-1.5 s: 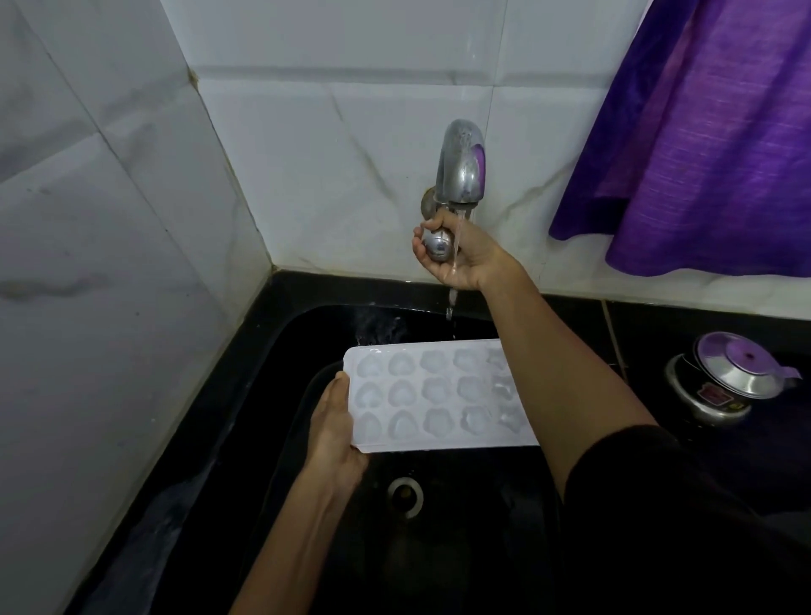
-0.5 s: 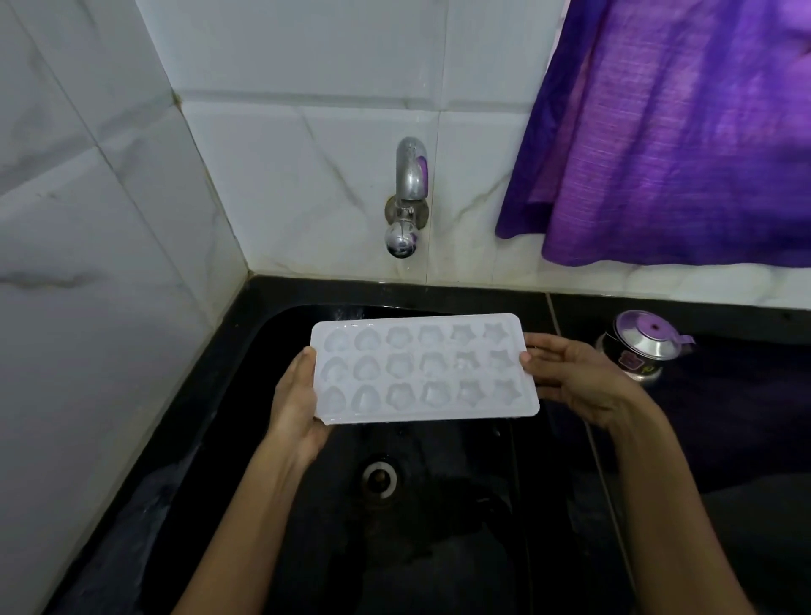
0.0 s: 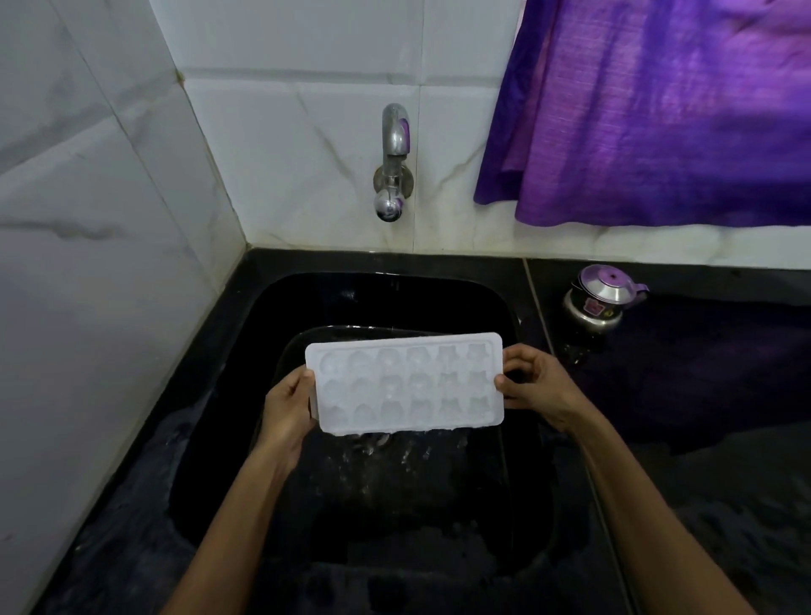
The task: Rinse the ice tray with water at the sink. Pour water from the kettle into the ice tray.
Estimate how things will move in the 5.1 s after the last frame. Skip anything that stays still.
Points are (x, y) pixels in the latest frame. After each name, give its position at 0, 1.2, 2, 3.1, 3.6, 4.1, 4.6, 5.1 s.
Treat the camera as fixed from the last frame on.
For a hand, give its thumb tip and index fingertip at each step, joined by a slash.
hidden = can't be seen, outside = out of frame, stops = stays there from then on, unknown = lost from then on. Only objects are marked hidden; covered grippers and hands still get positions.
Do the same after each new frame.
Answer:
white plastic ice tray: (407, 384) (428, 430) (437, 428) (441, 371) (533, 436) (682, 451) (714, 456) (723, 457)
left hand: (311, 372)/(333, 371) (321, 439)/(328, 424) (328, 448)/(334, 421) (336, 355)/(345, 332) (433, 414)/(450, 395) (577, 435)/(590, 416) (609, 442)/(599, 424) (599, 436)/(582, 416)
right hand: (491, 385)/(492, 368) (524, 435)/(519, 425) (536, 436)/(525, 415) (540, 367)/(536, 340) (641, 435)/(636, 418) (791, 446)/(776, 428) outside/(794, 434) outside

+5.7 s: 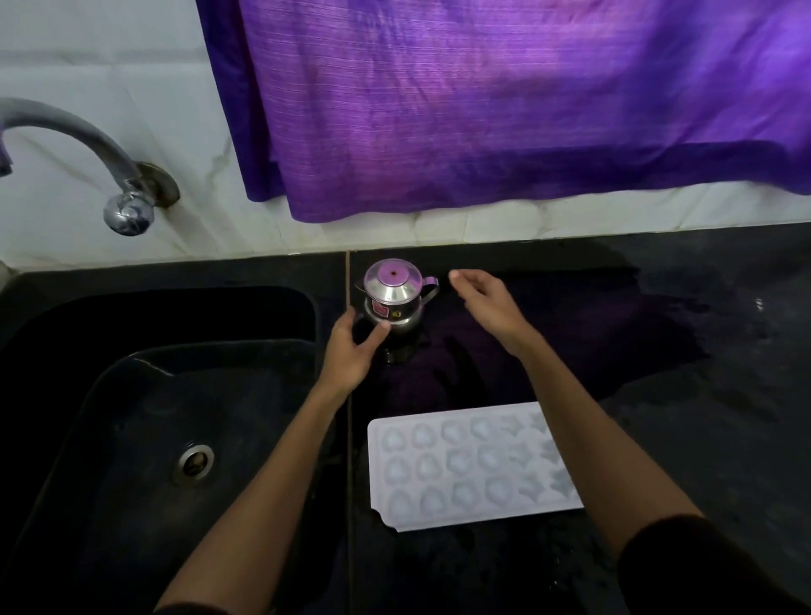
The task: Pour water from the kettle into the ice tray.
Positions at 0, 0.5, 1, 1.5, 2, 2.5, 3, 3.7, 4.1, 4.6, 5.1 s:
small lidded steel kettle: (394, 294) (394, 292) (449, 306) (626, 382) (643, 419) (635, 422) (638, 422) (650, 446) (655, 458) (663, 461) (668, 457)
left hand: (393, 320)/(368, 308) (402, 301)/(385, 285) (462, 318)/(433, 293) (657, 397)/(606, 363) (649, 421)/(626, 406) (640, 426)/(620, 415) (644, 427)/(621, 413) (663, 456)/(628, 430) (663, 464)/(633, 441) (669, 468)/(636, 443) (696, 475)/(639, 437)
right hand: (448, 276)/(449, 276) (411, 292)/(427, 293) (473, 313)/(490, 314) (664, 385)/(686, 390) (689, 425)/(686, 411) (669, 424)/(671, 409) (676, 425)/(675, 409) (699, 459)/(694, 436) (703, 468)/(696, 443) (714, 474)/(702, 445) (721, 467)/(731, 460)

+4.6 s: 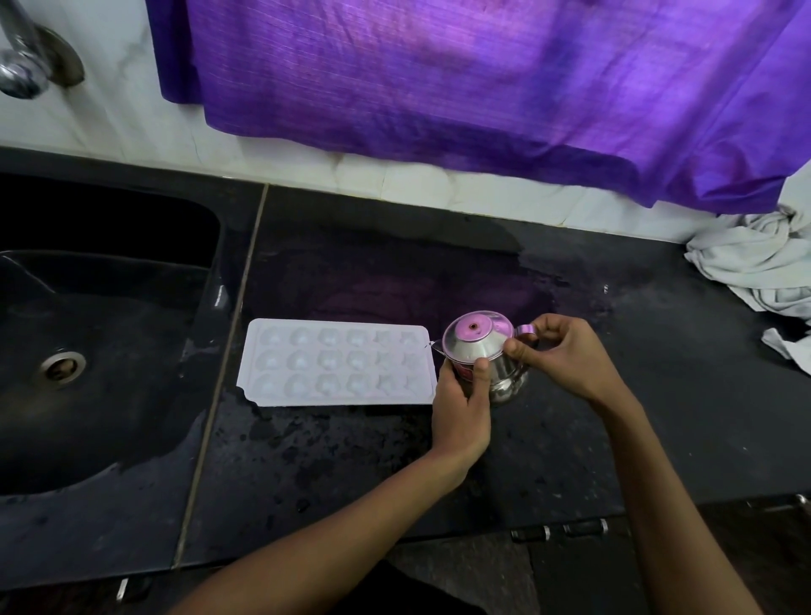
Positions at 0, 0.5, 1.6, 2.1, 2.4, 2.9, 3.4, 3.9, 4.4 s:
small lidded steel kettle: (484, 355) (486, 349) (490, 381) (490, 380) (486, 365) (464, 331) (449, 322) (450, 322) (451, 313)
left hand: (485, 356)/(473, 348) (498, 354)/(472, 338) (498, 386)/(478, 374) (499, 384)/(480, 375) (507, 371)/(470, 352) (466, 327)/(451, 319) (446, 315)/(440, 317) (445, 315)/(442, 320) (453, 310)/(440, 305)
right hand: (506, 348)/(514, 345) (517, 351)/(527, 351) (514, 377)/(525, 372) (516, 375)/(523, 370) (519, 365)/(528, 363) (489, 320)/(500, 321) (469, 305)/(479, 307) (468, 305)/(479, 306) (477, 302)/(486, 305)

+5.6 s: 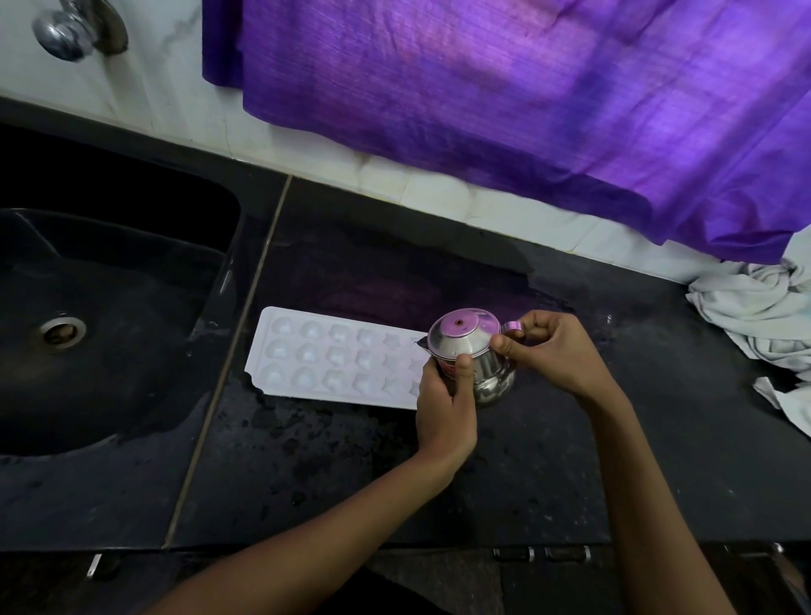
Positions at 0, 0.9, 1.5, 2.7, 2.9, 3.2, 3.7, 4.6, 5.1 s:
small lidded steel kettle: (471, 354) (475, 362) (469, 378) (467, 345) (453, 340) (445, 334) (440, 332) (441, 322) (439, 336)
left hand: (468, 350)/(459, 350) (487, 367)/(465, 355) (471, 382)/(461, 374) (472, 343)/(452, 333) (450, 333)/(442, 332) (440, 326)/(438, 331) (436, 322)/(435, 334) (441, 317)/(432, 315) (437, 336)/(430, 331)
right hand: (495, 342)/(503, 341) (504, 359)/(511, 355) (494, 373)/(502, 364) (499, 339)/(503, 339) (478, 327)/(485, 327) (465, 317)/(476, 318) (458, 314)/(471, 316) (465, 311)/(478, 313) (461, 326)/(472, 323)

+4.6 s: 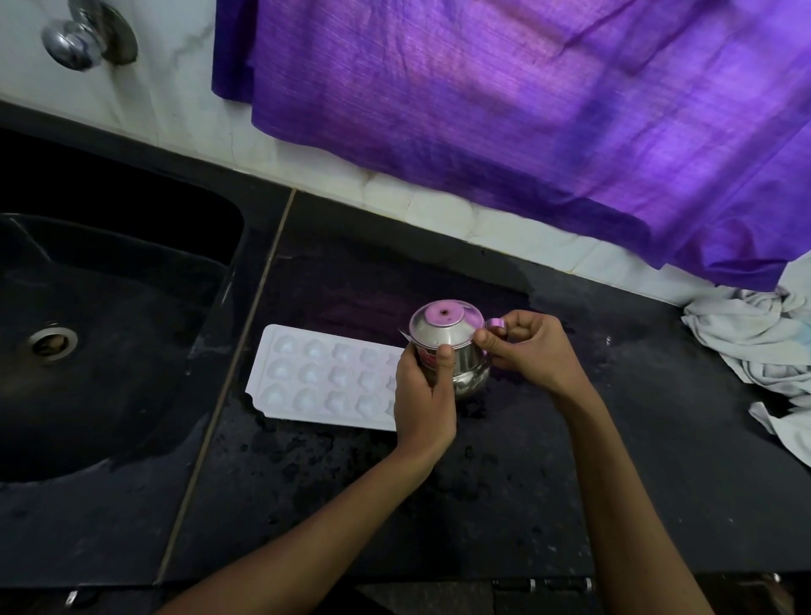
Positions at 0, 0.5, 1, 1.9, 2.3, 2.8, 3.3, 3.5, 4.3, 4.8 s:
small lidded steel kettle: (450, 347) (448, 361) (447, 372) (450, 371) (452, 369) (447, 395) (450, 396) (450, 395) (453, 390) (436, 364)
left hand: (451, 343)/(440, 339) (447, 363)/(437, 355) (445, 372)/(437, 365) (450, 367)/(438, 359) (457, 371)/(439, 362) (442, 403)/(429, 386) (444, 399)/(435, 387) (443, 397)/(435, 387) (451, 395)/(436, 379) (434, 365)/(421, 353)
right hand: (475, 337)/(487, 339) (472, 353)/(480, 349) (467, 363)/(479, 357) (475, 363)/(484, 359) (481, 368)/(489, 361) (466, 391)/(479, 380) (469, 393)/(480, 381) (470, 393)/(479, 379) (478, 386)/(487, 376) (456, 355)/(470, 354)

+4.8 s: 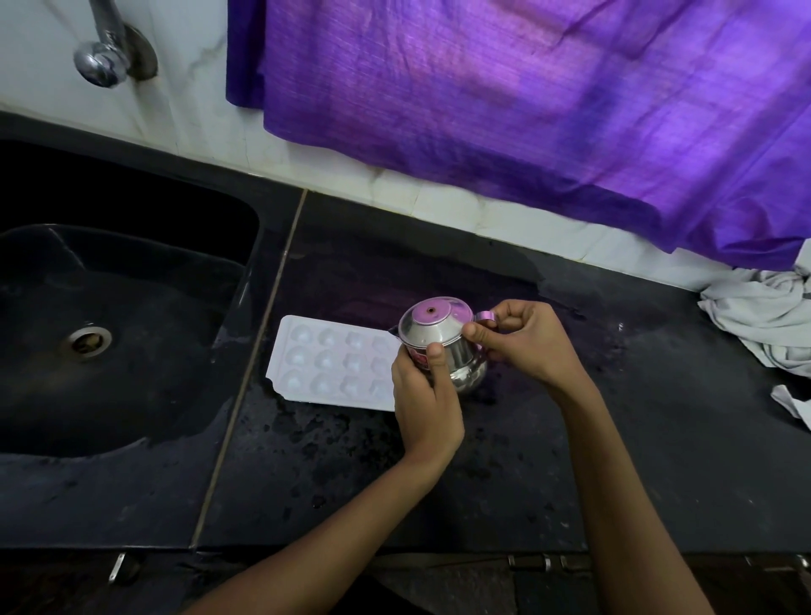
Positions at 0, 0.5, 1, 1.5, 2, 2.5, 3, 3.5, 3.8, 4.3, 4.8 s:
small lidded steel kettle: (442, 344) (423, 331) (421, 330) (423, 328) (425, 319) (420, 343) (423, 347) (422, 343) (423, 343) (422, 348) (423, 367)
left hand: (440, 342)/(429, 336) (409, 323)/(419, 333) (410, 321)/(418, 334) (410, 318)/(419, 330) (420, 316)/(412, 314) (410, 342)/(414, 343) (413, 345)/(417, 347) (409, 344)/(420, 352) (413, 345)/(418, 345) (420, 361)/(408, 347) (414, 373)/(407, 365)
right hand: (461, 333)/(475, 333) (431, 311)/(450, 316) (429, 310)/(448, 316) (432, 305)/(451, 313) (446, 308)/(462, 311) (431, 331)/(447, 327) (430, 334)/(447, 330) (428, 328)/(443, 323) (433, 330)/(447, 326) (435, 343)/(450, 336) (430, 360)/(448, 349)

